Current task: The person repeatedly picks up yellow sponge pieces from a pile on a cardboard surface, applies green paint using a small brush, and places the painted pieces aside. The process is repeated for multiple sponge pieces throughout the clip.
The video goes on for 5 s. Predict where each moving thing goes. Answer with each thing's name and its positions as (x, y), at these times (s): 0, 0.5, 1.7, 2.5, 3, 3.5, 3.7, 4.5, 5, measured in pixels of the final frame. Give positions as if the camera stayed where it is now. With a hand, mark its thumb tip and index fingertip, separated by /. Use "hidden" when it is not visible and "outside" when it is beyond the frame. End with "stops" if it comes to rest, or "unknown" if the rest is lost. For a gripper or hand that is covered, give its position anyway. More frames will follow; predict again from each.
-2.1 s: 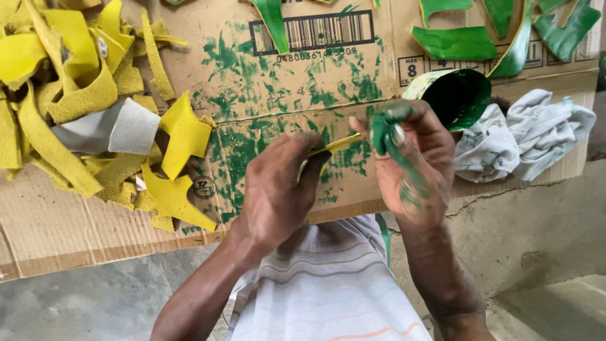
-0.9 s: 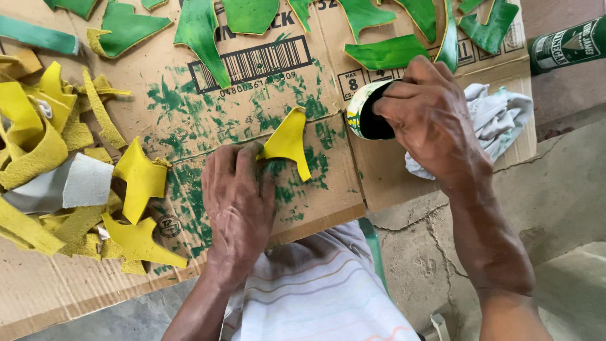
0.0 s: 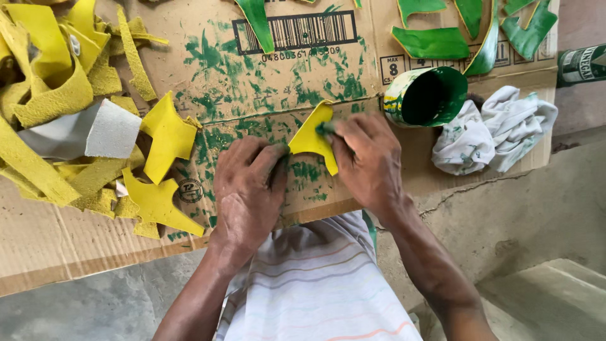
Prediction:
three-pronged yellow piece, painted green: (312, 136) (312, 137) (316, 135) (318, 127) (318, 127) (313, 138) (315, 133) (315, 122) (312, 131)
small green paint dauber: (325, 129) (318, 117) (326, 107) (302, 148) (305, 150) (325, 108) (335, 88) (296, 144) (328, 115)
left hand: (283, 168)/(282, 150) (285, 176)/(292, 147) (282, 177)/(293, 152) (279, 161)/(258, 125) (280, 160)/(256, 128) (278, 163)/(274, 129) (279, 161)/(277, 134) (280, 161)/(264, 126) (282, 163)/(276, 143)
right hand: (330, 135)/(330, 124) (326, 123)/(327, 114) (333, 112)/(334, 103) (306, 150)/(305, 142) (308, 155)/(310, 145) (328, 117)/(334, 106) (340, 92)/(347, 84) (308, 140)/(305, 136) (325, 129)/(327, 119)

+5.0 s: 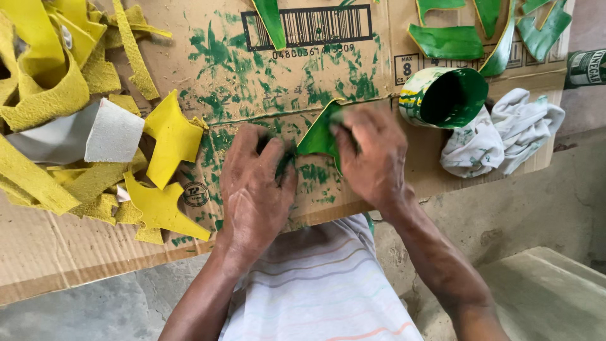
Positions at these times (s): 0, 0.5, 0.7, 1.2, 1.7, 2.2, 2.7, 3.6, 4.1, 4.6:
three-pronged yellow piece, painted green: (321, 134) (312, 124) (324, 141) (325, 136) (325, 136) (325, 135) (323, 128) (352, 118) (398, 66) (399, 74)
small green paint dauber: (337, 117) (350, 140) (346, 126) (343, 192) (334, 163) (322, 157) (315, 140) (401, 155) (444, 174) (446, 177)
left hand: (290, 169)/(285, 150) (290, 172)/(281, 149) (286, 167)/(285, 144) (293, 167)/(282, 149) (292, 169)/(288, 148) (292, 167)/(286, 150) (291, 169)/(276, 142) (349, 151)/(347, 84) (401, 87)/(404, 18) (355, 65)/(404, 31)
right hand: (334, 132)/(337, 123) (353, 136)/(356, 129) (352, 128)/(358, 116) (351, 197)/(350, 189) (341, 163)/(342, 159) (329, 156)/(330, 149) (323, 140)/(325, 133) (402, 160)/(413, 155) (443, 177)/(456, 172) (448, 182)/(461, 177)

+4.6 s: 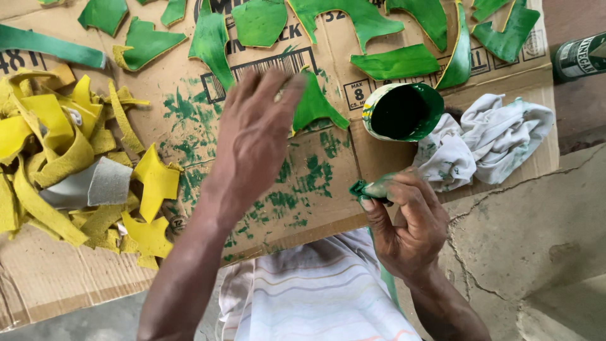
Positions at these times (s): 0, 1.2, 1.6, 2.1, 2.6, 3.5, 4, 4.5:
three-pronged yellow piece, painted green: (312, 106) (325, 63) (327, 60) (332, 68) stops
arrow-shaped yellow piece, painted green: (156, 181) (156, 181) (156, 181) (156, 181) (156, 181) (156, 181) (180, 187) (257, 194)
small green paint dauber: (361, 190) (347, 197) (344, 193) (311, 180) (295, 165) (283, 172) (276, 176) (302, 175)
left hand: (267, 106)/(300, 73) (285, 72)/(302, 26) (285, 80)/(297, 37) (231, 166)/(232, 143) outside/(312, 331) (220, 232)/(228, 198) (136, 195)/(145, 181) (234, 193)/(227, 166)
right hand: (364, 195)/(374, 189) (348, 205)/(358, 195) (345, 198)/(352, 193) (313, 183)/(324, 180) (294, 170)/(309, 168) (276, 176)/(290, 170) (276, 178)/(287, 170) (302, 177)/(315, 170)

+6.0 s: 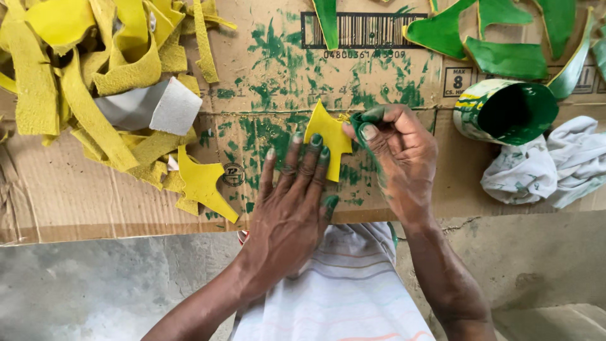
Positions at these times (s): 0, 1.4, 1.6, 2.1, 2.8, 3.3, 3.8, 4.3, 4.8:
arrow-shaped yellow piece, painted green: (329, 136) (381, 148) (386, 141) (400, 116) (400, 118) (380, 112) (371, 111) (373, 108) (371, 103)
small green paint dauber: (360, 123) (454, 170) (443, 180) (569, 106) (537, 109) (419, 148) (386, 118) (389, 104) (372, 120)
left hand: (333, 196)/(325, 149) (348, 165)/(362, 140) (374, 154)/(375, 100) (390, 166)/(404, 95) (393, 165)/(404, 94) (354, 189)/(379, 152) (351, 194)/(369, 156) (353, 197)/(369, 158) (354, 198)/(367, 158)
right hand: (366, 129)/(368, 120) (462, 177)/(461, 164) (449, 184)/(463, 172) (578, 126)/(590, 111) (557, 111)/(556, 105) (426, 156)/(432, 143) (398, 131)/(397, 119) (398, 110)/(404, 99) (382, 123)/(381, 109)

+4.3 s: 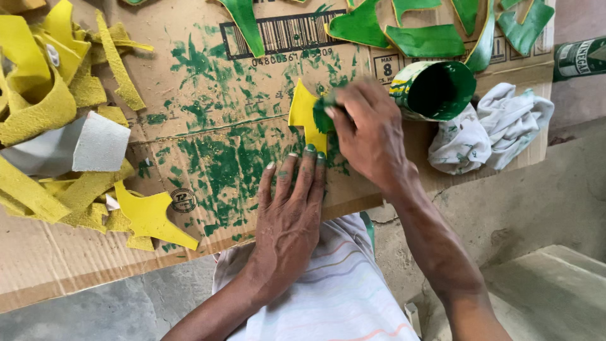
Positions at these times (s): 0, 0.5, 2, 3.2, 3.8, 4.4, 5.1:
small green paint dauber: (323, 107) (308, 127) (305, 121) (321, 140) (323, 128) (322, 127) (356, 153)
left hand: (309, 205)/(316, 164) (310, 206)/(313, 164) (309, 207)/(311, 167) (290, 157)/(286, 133) (301, 165)/(279, 100) (302, 165)/(291, 101) (302, 182)/(310, 151)
right hand: (333, 111)/(334, 100) (319, 127)/(313, 115) (312, 124)/(314, 112) (337, 153)/(328, 138) (329, 133)/(332, 124) (329, 128)/(330, 120) (357, 157)/(361, 148)

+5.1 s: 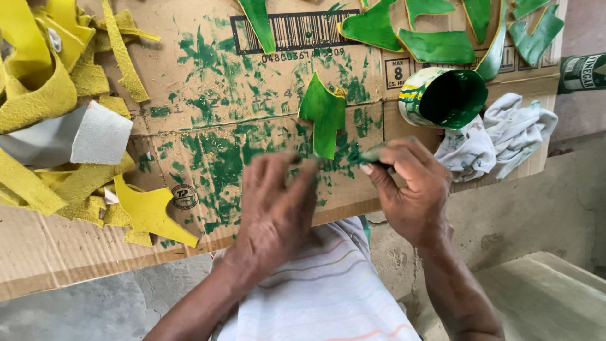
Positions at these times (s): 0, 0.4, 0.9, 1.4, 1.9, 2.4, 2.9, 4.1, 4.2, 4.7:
arrow-shaped yellow piece, painted green: (323, 111) (322, 112) (320, 113) (316, 116) (315, 106) (317, 109) (329, 125) (343, 47) (346, 47) (321, 56)
small green paint dauber: (361, 159) (329, 154) (323, 80) (308, 82) (307, 140) (328, 119) (344, 193) (379, 183) (376, 184) (341, 175)
left hand: (304, 185)/(314, 154) (311, 199)/(310, 163) (306, 201)/(310, 166) (302, 201)/(309, 166) (305, 200)/(308, 165) (306, 198)/(308, 162) (334, 177)/(298, 125) (325, 83)/outside (323, 85)/outside (259, 200)/(248, 151)
right hand: (362, 164)/(367, 155) (337, 159)/(339, 148) (329, 79)/(333, 76) (319, 76)/(321, 71) (313, 140)/(314, 133) (336, 126)/(334, 121) (354, 202)/(355, 191) (382, 192)/(390, 181) (381, 192)/(390, 181) (345, 181)/(358, 164)

